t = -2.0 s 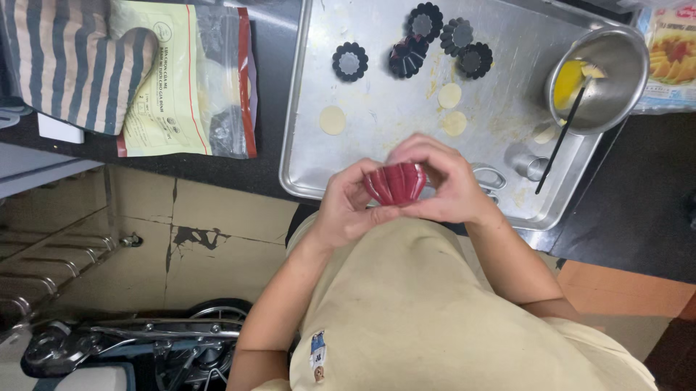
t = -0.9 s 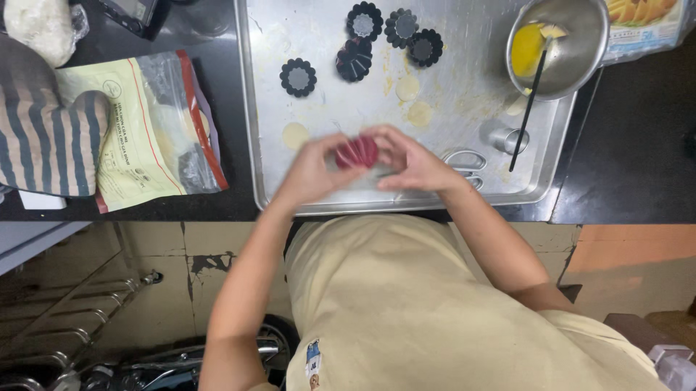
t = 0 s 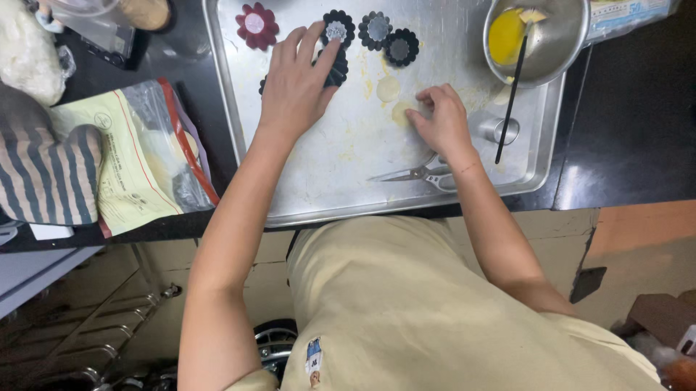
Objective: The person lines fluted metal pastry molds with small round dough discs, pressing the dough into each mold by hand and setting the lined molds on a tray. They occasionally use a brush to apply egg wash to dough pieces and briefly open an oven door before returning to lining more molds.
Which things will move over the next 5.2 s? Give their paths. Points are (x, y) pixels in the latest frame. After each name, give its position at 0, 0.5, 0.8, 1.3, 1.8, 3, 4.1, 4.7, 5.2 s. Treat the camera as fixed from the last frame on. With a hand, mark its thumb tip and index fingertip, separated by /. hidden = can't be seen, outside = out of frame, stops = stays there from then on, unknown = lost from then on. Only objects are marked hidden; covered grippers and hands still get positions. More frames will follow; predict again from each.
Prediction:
red fluted mold: (335, 72) (340, 105) (342, 124) (365, 123) (344, 147) (344, 147) (358, 151) (370, 152) (383, 163)
black fluted mold: (335, 61) (326, 71) (329, 72) (329, 72) (334, 70) (368, 121) (315, 56) stops
round dough disc: (402, 113) (401, 115) (398, 119) (366, 145) (391, 126) (391, 109) (388, 171) (394, 128) (393, 111)
left hand: (328, 79)/(327, 46) (313, 62)/(310, 58) (344, 128)/(349, 106) (339, 126)/(360, 129) (346, 94)/(330, 67) (382, 144)/(354, 104) (329, 130)/(379, 132) (347, 141)/(376, 126) (365, 153)/(386, 144)
right hand: (406, 111)/(416, 97) (405, 110)/(409, 108) (405, 122)/(407, 120) (378, 152)/(379, 146) (402, 129)/(403, 125) (403, 146)/(404, 106) (408, 171)/(404, 151) (394, 164)/(402, 119) (423, 179)/(414, 98)

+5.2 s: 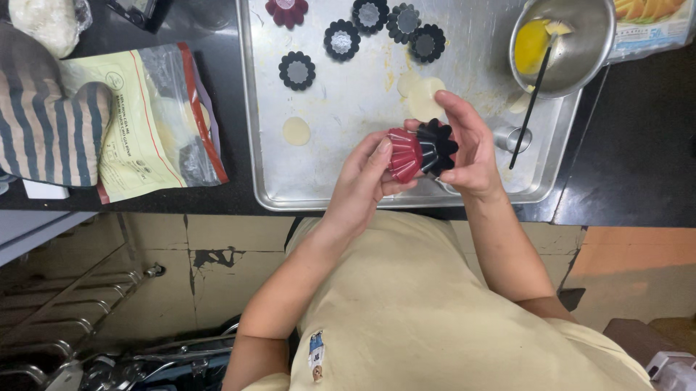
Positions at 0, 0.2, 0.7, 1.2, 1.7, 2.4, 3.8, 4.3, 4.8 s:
red fluted mold: (402, 154) (413, 154) (412, 146) (379, 130) (394, 130) (395, 141) stops
red fluted mold: (437, 148) (425, 153) (429, 141) (461, 118) stops
round dough disc: (426, 99) (418, 107) (421, 98) (457, 89) (398, 141) (397, 152) stops
left hand: (383, 144)/(402, 138) (399, 149)/(398, 129) (405, 145)/(397, 132) (374, 118)/(382, 112) (376, 131)/(395, 125) (373, 139)/(392, 134) (372, 141)/(396, 142) (381, 150)/(392, 139) (391, 157)/(395, 142)
right hand: (439, 175)/(438, 94) (414, 182)/(428, 105) (428, 169)/(434, 95) (440, 133)/(462, 92) (401, 147)/(407, 124) (409, 144)/(404, 123) (400, 153)/(399, 123) (406, 156)/(401, 123) (410, 156)/(401, 123)

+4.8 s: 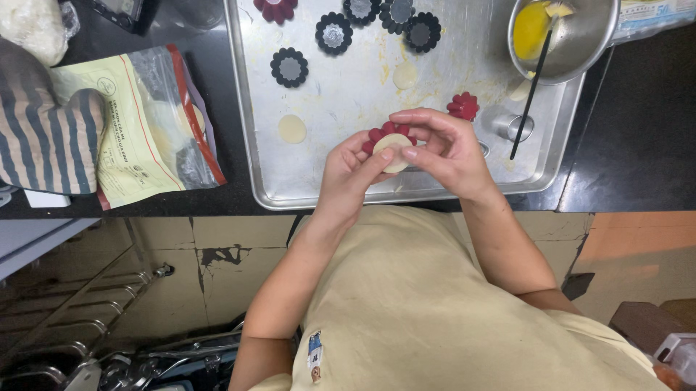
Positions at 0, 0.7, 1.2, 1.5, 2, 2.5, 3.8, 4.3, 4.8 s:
red fluted mold: (388, 139) (388, 139) (369, 134) (354, 132) (349, 131) (350, 130) (371, 145) (410, 208) (353, 139)
red fluted mold: hidden hidden (397, 144) (411, 116) (414, 103) (402, 126) (375, 141) (410, 210) (353, 139)
round dough disc: (393, 152) (391, 152) (371, 143) (356, 140) (351, 139) (352, 135) hidden hidden hidden
left hand: (388, 152)/(392, 136) (389, 152)/(391, 134) (371, 144)/(373, 128) (332, 134)/(352, 123) (355, 141)/(353, 124) (319, 128)/(344, 120) (394, 160)/(383, 141) (404, 230)/(397, 202) (359, 147)/(347, 129)
right hand: (407, 150)/(397, 117) (403, 144)/(397, 117) (394, 160)/(388, 125) (404, 137)/(408, 110) (405, 129)/(422, 89) (400, 143)/(395, 107) (381, 166)/(380, 121) (421, 220)/(427, 202) (367, 158)/(363, 124)

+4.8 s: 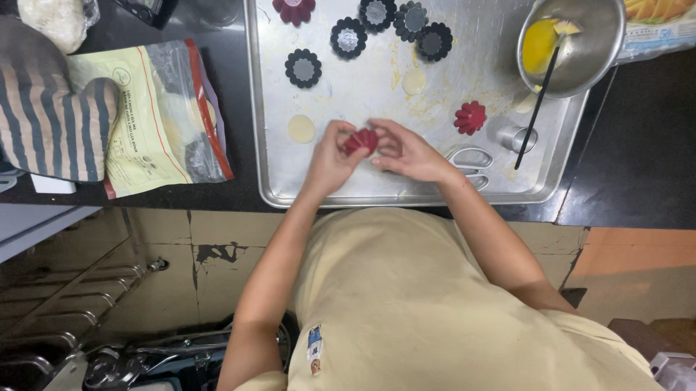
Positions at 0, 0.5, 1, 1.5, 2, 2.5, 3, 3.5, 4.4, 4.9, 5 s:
red fluted mold: (360, 142) (356, 96) stops
red fluted mold: (360, 142) (356, 96) stops
round dough disc: (301, 128) (301, 128) (312, 131) (410, 152) (379, 148) (374, 153) (365, 153) (294, 143) stops
round dough disc: hidden hidden hidden hidden hidden (374, 152) (367, 152) (368, 137) stops
black-handled pastry brush: (537, 102) (537, 102) (537, 102) (537, 102) (537, 102) (537, 102) (537, 102) (537, 102) (650, 73) (570, 144) (498, 146)
left hand: (365, 150)/(354, 132) (307, 144)/(300, 138) (297, 132)/(303, 133) (397, 162)/(402, 155) (372, 142)/(375, 142) (375, 154)/(378, 152) (366, 154)/(367, 150) (280, 141)/(274, 133) (356, 142)/(351, 136) stops
right hand: (373, 161)/(371, 127) (383, 137)/(381, 130) (568, 97)/(561, 86) (418, 160)/(418, 153) (392, 149)/(395, 138) (383, 161)/(380, 154) (369, 155)/(366, 148) (450, 126)/(447, 114) (614, 66)/(620, 60) (509, 130)/(518, 127) (461, 141)/(461, 135)

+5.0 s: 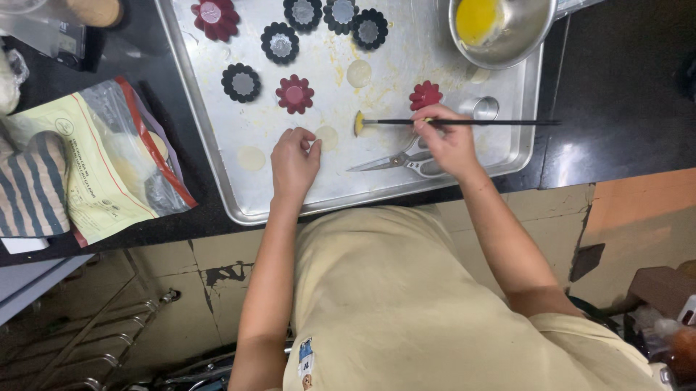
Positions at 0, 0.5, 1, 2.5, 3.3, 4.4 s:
black-handled pastry brush: (459, 122) (488, 145) (574, 26) (410, 151) (444, 180) (402, 184)
right hand: (423, 124)/(422, 117) (445, 135)/(444, 132) outside/(551, 1) (384, 143)/(379, 138) (425, 163)/(422, 158) (387, 174)/(383, 169)

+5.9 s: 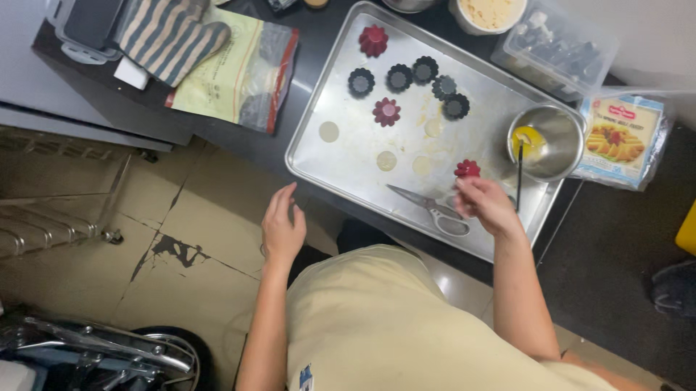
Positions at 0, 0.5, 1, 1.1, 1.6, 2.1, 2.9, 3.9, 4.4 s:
red fluted mold stack: (373, 41) (359, 40) (260, 140) (204, 198) outside outside outside (175, 195) (181, 154)
red fluted mold: (386, 112) (386, 112) (386, 112) (386, 112) (386, 112) hidden hidden (397, 119) (199, 146)
red fluted mold: (386, 112) (386, 112) (386, 112) (386, 112) (386, 112) hidden hidden (397, 119) (199, 146)
left hand: (295, 207)/(293, 184) (205, 293)/(194, 277) (220, 239)/(212, 223) (213, 240)/(191, 228) outside outside outside (177, 207)/(178, 195) (193, 170)/(200, 151)
right hand: (457, 176)/(450, 186) (340, 59)/(360, 7) (289, 150)/(248, 112) (227, 224)/(191, 172) (11, 354)/outside outside outside (385, 125)/(405, 101) (208, 181)/(206, 124)

